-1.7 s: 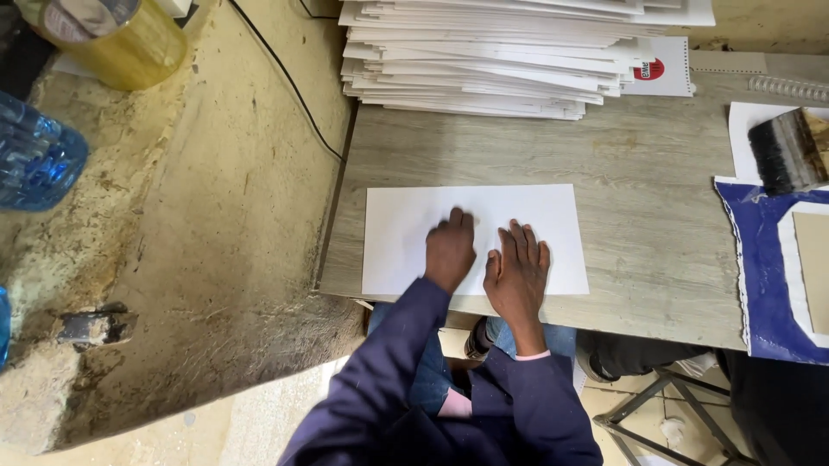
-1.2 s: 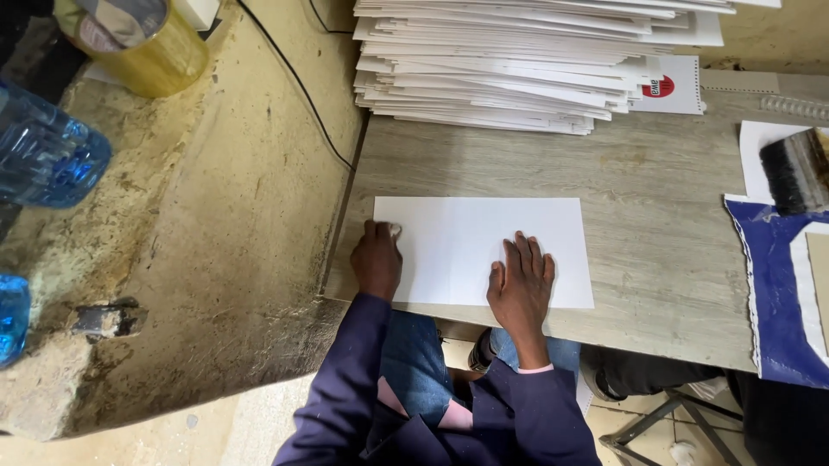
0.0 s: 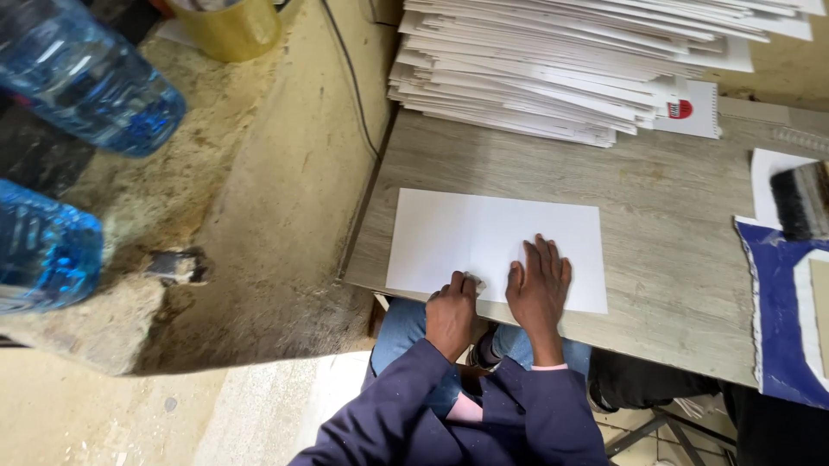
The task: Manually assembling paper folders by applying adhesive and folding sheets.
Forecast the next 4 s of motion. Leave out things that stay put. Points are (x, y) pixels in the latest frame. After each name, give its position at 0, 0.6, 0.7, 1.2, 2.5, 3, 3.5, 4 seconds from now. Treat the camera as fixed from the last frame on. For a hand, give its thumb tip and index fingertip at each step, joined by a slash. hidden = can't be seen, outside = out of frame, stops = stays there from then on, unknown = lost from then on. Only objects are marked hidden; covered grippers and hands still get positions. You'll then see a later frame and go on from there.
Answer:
crumpled white cloth: (474, 283) (408, 197) (412, 182) (435, 251) (404, 223) (473, 267) (468, 260) (441, 256)
left hand: (471, 296)/(469, 286) (404, 200)/(402, 199) (408, 186)/(404, 187) (432, 262)/(432, 250) (405, 233)/(409, 226) (475, 283)/(475, 272) (429, 254)/(412, 222) (441, 257)/(437, 235)
right hand: (514, 263)/(526, 243) (514, 266)/(526, 245) (514, 267)/(526, 247) (514, 267)/(524, 246) (516, 262)/(531, 247) (515, 262)/(525, 250) (460, 289)/(461, 274) (437, 273)/(441, 234)

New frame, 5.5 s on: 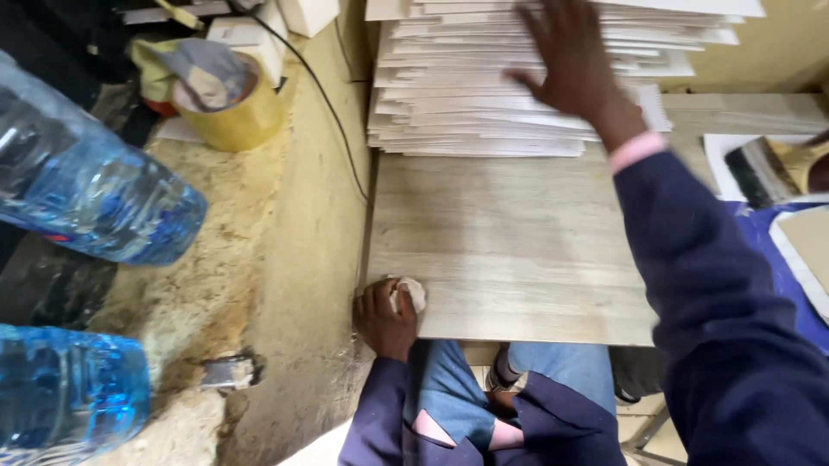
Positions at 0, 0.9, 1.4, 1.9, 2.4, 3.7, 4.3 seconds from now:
crumpled white cloth: (409, 294) (594, 376) (606, 231) (529, 253) (471, 191) stops
white folder cover with brown cardboard panels: (806, 256) (806, 256) (585, 246) (520, 359) (512, 346) (506, 290) (509, 298)
left hand: (400, 284)/(397, 281) (490, 344)/(512, 359) (477, 359)/(487, 361) (470, 357)/(467, 345) (489, 332)/(482, 330) (430, 233)/(435, 224) (503, 262)/(503, 236)

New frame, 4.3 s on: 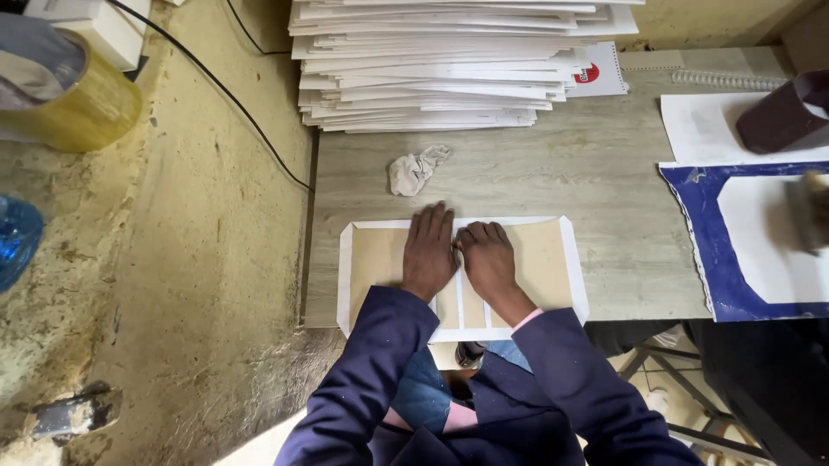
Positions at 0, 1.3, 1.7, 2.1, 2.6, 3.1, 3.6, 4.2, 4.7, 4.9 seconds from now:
crumpled white cloth: (416, 171) (416, 171) (413, 168) (532, 191) (515, 207) (526, 132) stops
white folder cover with brown cardboard panels: (460, 277) (461, 274) (463, 273) (460, 275) (460, 272) (463, 282) (457, 326) (519, 263) (448, 258) (447, 260)
left hand: (451, 241)/(450, 215) (415, 233)/(395, 209) (402, 230)/(395, 217) (397, 231)/(395, 221) (393, 233)/(393, 231) (441, 377)/(444, 360) (408, 281)/(393, 273) (399, 284)/(397, 275) (372, 205)/(373, 200) (398, 207)/(395, 200)
right hand: (458, 242)/(463, 235) (501, 232)/(529, 221) (403, 202)/(393, 196) (517, 215)/(516, 210) (510, 217)/(509, 213) (521, 211)/(532, 196) (394, 280)/(352, 211) (613, 130)/(614, 125) (480, 217)/(493, 203) (443, 229)/(457, 203)

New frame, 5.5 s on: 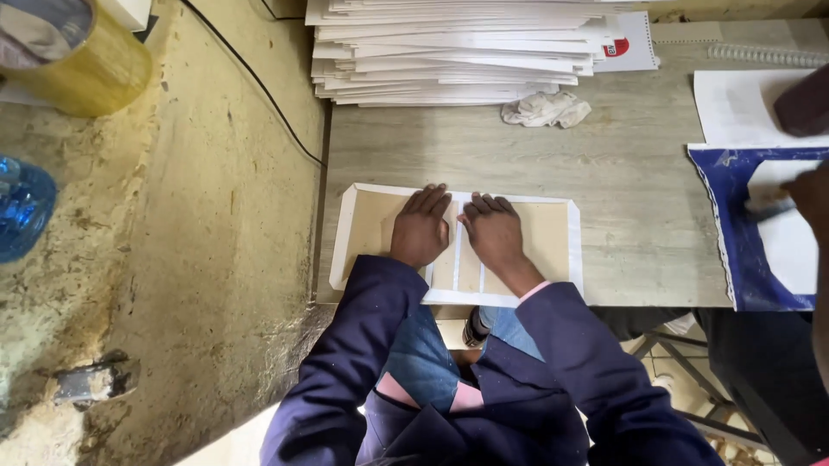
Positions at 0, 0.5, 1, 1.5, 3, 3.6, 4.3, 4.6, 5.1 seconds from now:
crumpled white cloth: (545, 110) (545, 110) (545, 110) (484, 182) (382, 164) (515, 128) stops
white folder cover with brown cardboard panels: (456, 246) (458, 247) (462, 253) (462, 253) (449, 253) (461, 285) (463, 296) (466, 291) (471, 292)
left hand: (442, 219)/(452, 197) (439, 219)/(448, 206) (410, 207)/(403, 190) (400, 207)/(400, 200) (430, 268)/(411, 285) (368, 298)/(366, 306) (389, 186)/(393, 180) (399, 178)/(403, 173) (402, 193)/(403, 183)
right hand: (460, 218)/(470, 205) (488, 224)/(530, 196) (503, 194)/(523, 197) (480, 208)/(482, 200) (387, 193)/(391, 145) (470, 222)/(464, 214) (506, 173)/(507, 166) (523, 174)/(517, 170) (525, 177)/(521, 181)

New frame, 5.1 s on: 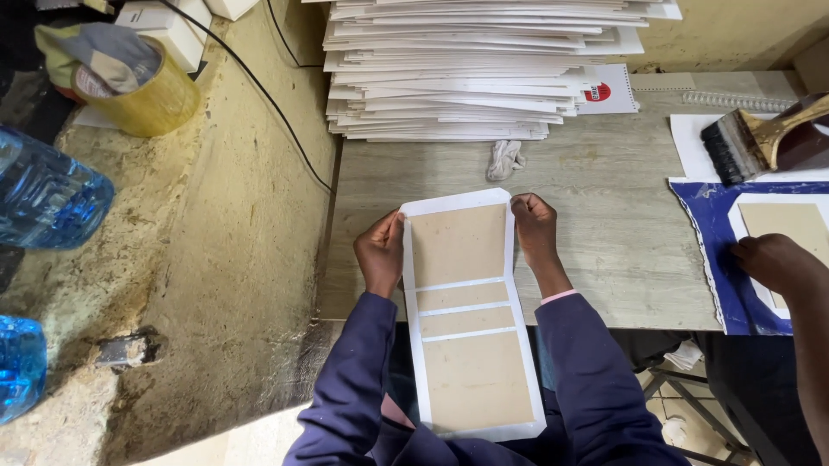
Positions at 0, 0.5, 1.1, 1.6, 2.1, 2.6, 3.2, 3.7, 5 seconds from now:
crumpled white cloth: (505, 159) (505, 159) (505, 159) (505, 159) (505, 159) (453, 200) (582, 131) stops
white folder cover with brown cardboard panels: (465, 309) (466, 311) (470, 305) (469, 307) (471, 309) (469, 306) (472, 305) (502, 263) (472, 321)
left hand: (400, 216)/(401, 207) (402, 222)/(405, 221) (415, 206)/(417, 200) (439, 221)/(436, 199) (443, 226)/(439, 206) (428, 224)/(431, 227) (387, 237)/(396, 228) (370, 236)/(392, 229) (408, 227)/(408, 222)
right hand: (515, 203)/(511, 207) (522, 207)/(514, 209) (454, 222)/(460, 197) (448, 232)/(449, 219) (470, 216)/(481, 207) (448, 219)/(448, 218) (431, 388)/(424, 388) (599, 170)/(617, 159) (525, 214)/(517, 219)

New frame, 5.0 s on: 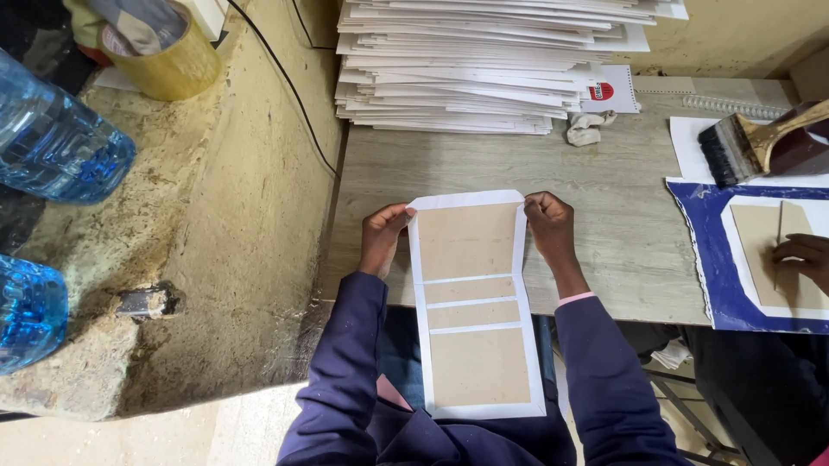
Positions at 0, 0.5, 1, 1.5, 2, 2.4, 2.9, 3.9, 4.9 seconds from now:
crumpled white cloth: (588, 127) (588, 127) (588, 127) (588, 127) (588, 127) (588, 127) (448, 147) (539, 193) (511, 265)
white folder cover with brown cardboard panels: (473, 303) (476, 303) (478, 298) (475, 295) (475, 296) (478, 295) (478, 295) (478, 293) (409, 231)
left hand: (414, 208)/(415, 203) (421, 210)/(424, 200) (422, 198)/(427, 194) (441, 218)/(444, 200) (442, 216)/(448, 205) (442, 215)/(448, 199) (441, 215)/(447, 207) (434, 229)/(435, 222) (412, 185)/(413, 136)
right hand: (529, 201)/(522, 205) (538, 203)/(530, 205) (500, 197)/(498, 190) (452, 213)/(456, 206) (459, 219)/(491, 203) (540, 160)/(541, 142) (452, 191)/(451, 179) (547, 216)/(542, 205) (518, 287)/(512, 273)

